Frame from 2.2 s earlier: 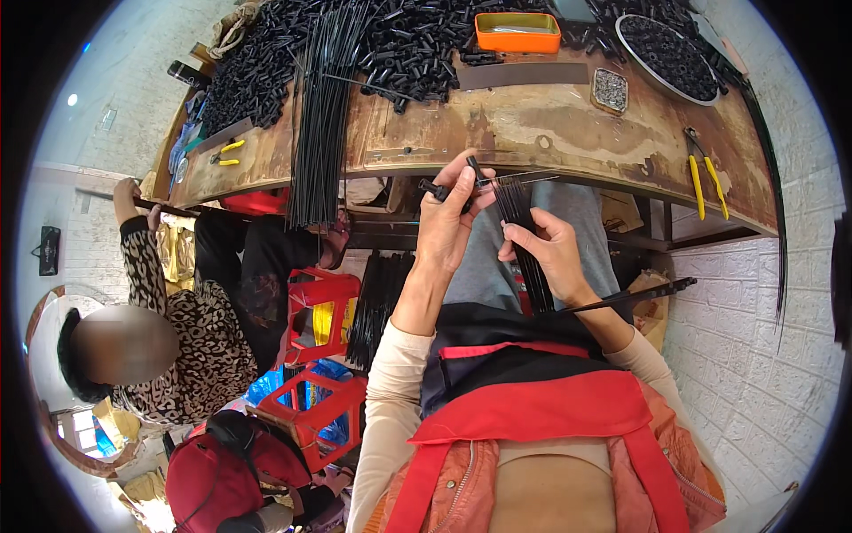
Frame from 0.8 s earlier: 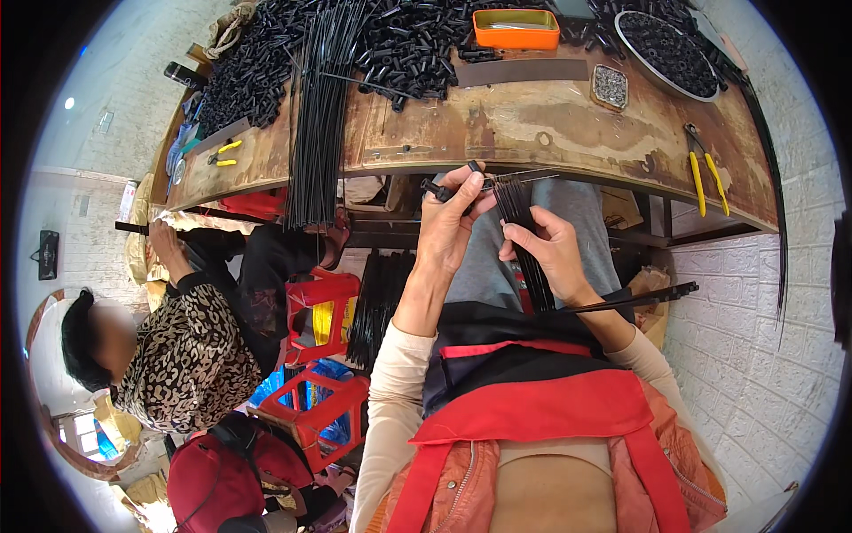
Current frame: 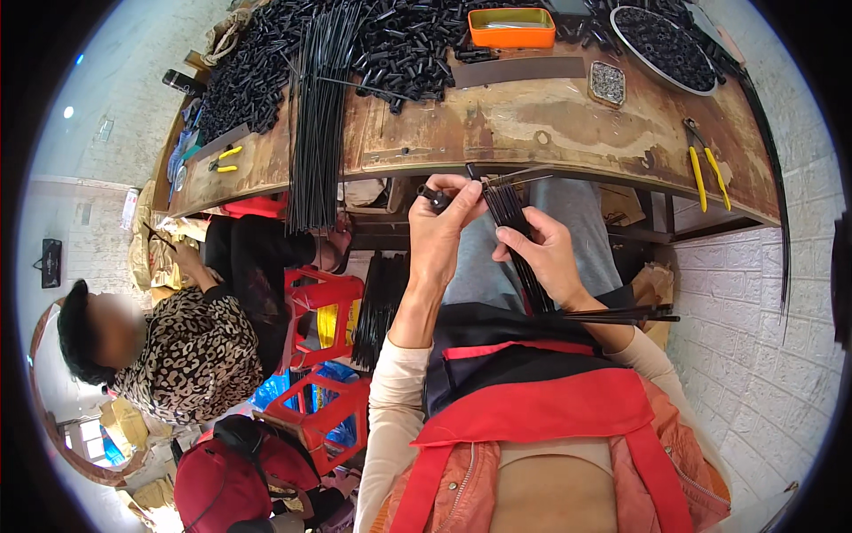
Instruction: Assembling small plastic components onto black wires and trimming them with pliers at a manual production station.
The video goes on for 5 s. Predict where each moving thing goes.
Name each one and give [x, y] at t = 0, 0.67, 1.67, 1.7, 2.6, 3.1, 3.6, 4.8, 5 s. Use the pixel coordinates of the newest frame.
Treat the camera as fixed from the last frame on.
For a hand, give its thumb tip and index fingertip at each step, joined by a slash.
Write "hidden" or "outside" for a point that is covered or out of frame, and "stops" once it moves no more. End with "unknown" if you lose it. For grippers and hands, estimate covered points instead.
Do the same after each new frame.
long black plastic sleeve: [434, 197] [436, 211] [441, 205] [441, 205] [450, 206] [445, 205] [474, 148] [467, 151] [462, 148]
left hand: [469, 187]/[461, 183] [470, 198]/[467, 200] [481, 199]/[469, 179] [482, 199]/[471, 179] [482, 202]/[490, 190] [482, 198]/[492, 189] [511, 155]/[521, 139] [468, 165]/[471, 149] [465, 161]/[465, 148]
right hand: [501, 231]/[500, 225] [505, 234]/[503, 229] [511, 219]/[506, 211] [511, 219]/[506, 212] [514, 218]/[504, 216] [510, 219]/[497, 215] [509, 217]/[492, 200] [505, 216]/[489, 195] [502, 215]/[487, 194]

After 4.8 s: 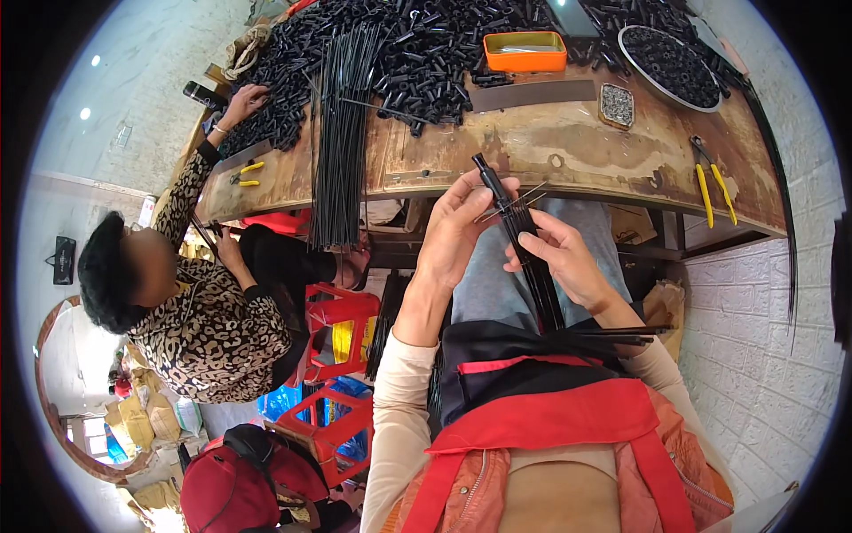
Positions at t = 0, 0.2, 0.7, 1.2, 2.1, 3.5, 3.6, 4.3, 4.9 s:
bundle of black wire ribs: [537, 273] [534, 275] [535, 272] [534, 271] [528, 276] [508, 248] stops
long black plastic sleeve: [489, 175] [483, 171] [485, 171] [487, 174] [471, 184] [471, 179] stops
left hand: [489, 187]/[492, 173] [486, 184]/[486, 171] [483, 181]/[489, 169] [484, 183]/[494, 171] [485, 218]/[446, 174] [484, 224]/[482, 197] [484, 226]/[483, 197] [494, 216]/[485, 185] [467, 197]/[482, 183]

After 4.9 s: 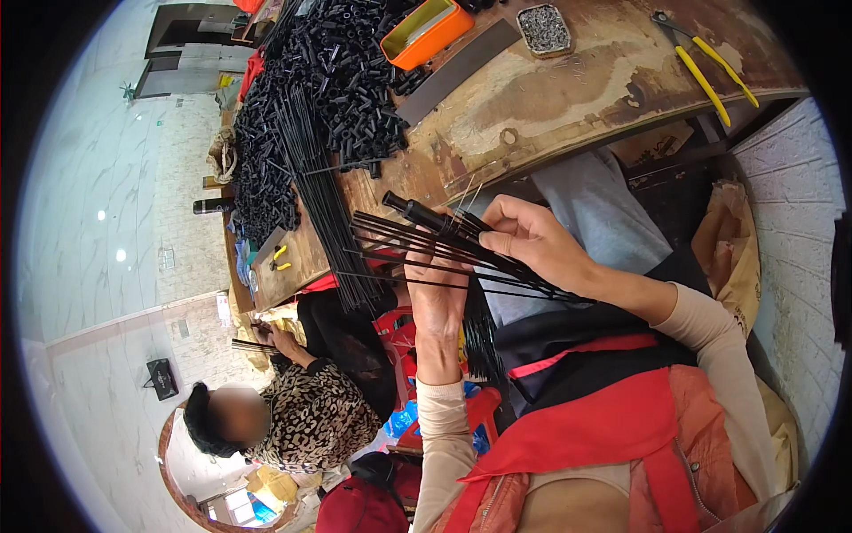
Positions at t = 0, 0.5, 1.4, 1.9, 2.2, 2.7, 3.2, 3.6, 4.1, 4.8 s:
bundle of black wire ribs: [486, 263] [485, 265] [497, 274] [479, 269] [490, 261] [489, 274] [475, 273] [481, 271] [486, 265] [454, 271]
long black plastic sleeve: [415, 212] [416, 217] [417, 215] [414, 191] [425, 181] [416, 197] [406, 206] [411, 205] [412, 197] [414, 229]
left hand: [423, 237]/[436, 211] [447, 250]/[438, 218] [446, 244]/[445, 200] [473, 229]/[452, 218] [474, 220]/[465, 209] [470, 229]/[468, 216] [463, 234]/[457, 220] [468, 231]/[461, 219] [472, 221]/[470, 208] [471, 248]/[481, 235]
right hand: [484, 241]/[486, 238] [483, 243]/[482, 239] [490, 250]/[485, 250] [484, 243]/[479, 233] [487, 228]/[491, 215] [483, 240]/[487, 233] [476, 243]/[471, 240] [487, 234]/[476, 222] [490, 234]/[481, 224] [480, 249]/[453, 247]

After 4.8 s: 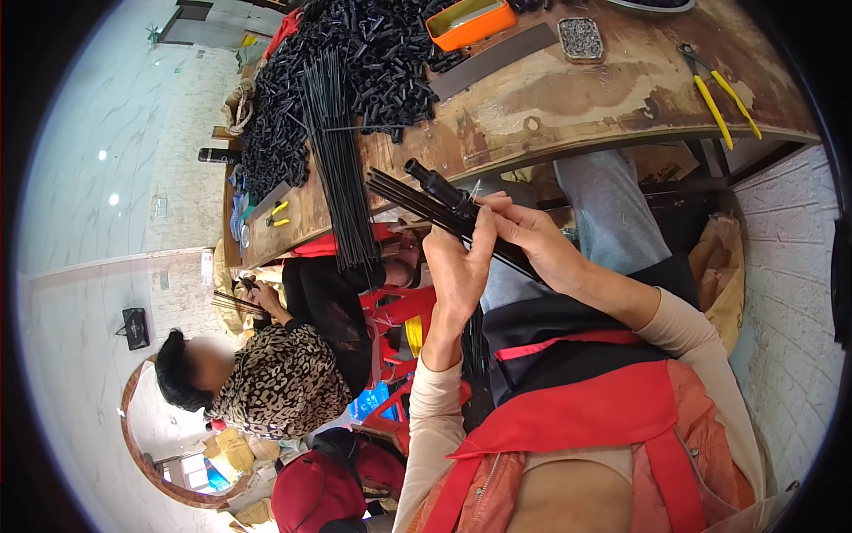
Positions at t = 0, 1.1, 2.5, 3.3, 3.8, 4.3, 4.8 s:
bundle of black wire ribs: [466, 232] [516, 220] [514, 237] [520, 231] [518, 236] [517, 229] [509, 224]
long black plastic sleeve: [435, 185] [478, 175] [510, 173] [517, 164] [509, 184] [505, 173] [495, 165]
yellow-handled pliers: [711, 88] [706, 140] [602, 237] [611, 222] [596, 256] [592, 218] [590, 192]
left hand: [487, 211]/[497, 203] [540, 207]/[532, 205] [543, 228]/[555, 185] [545, 219]/[563, 182] [536, 234]/[547, 238] [542, 217]/[546, 228] [531, 205]/[530, 200]
right hand: [494, 215]/[468, 211] [693, 124]/[684, 139] [622, 255]/[618, 229] [623, 236]/[635, 210] [601, 241]/[611, 284] [596, 229]/[646, 247] [619, 205]/[582, 166]

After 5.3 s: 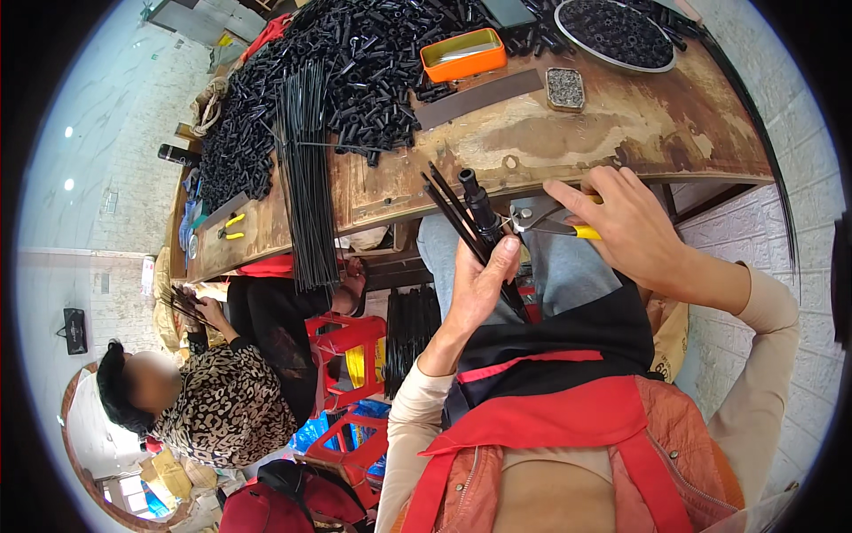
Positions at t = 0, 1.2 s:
left hand: [511, 237]/[508, 237] [525, 237]/[520, 199]
right hand: [590, 222]/[559, 184] [586, 238]/[580, 195]

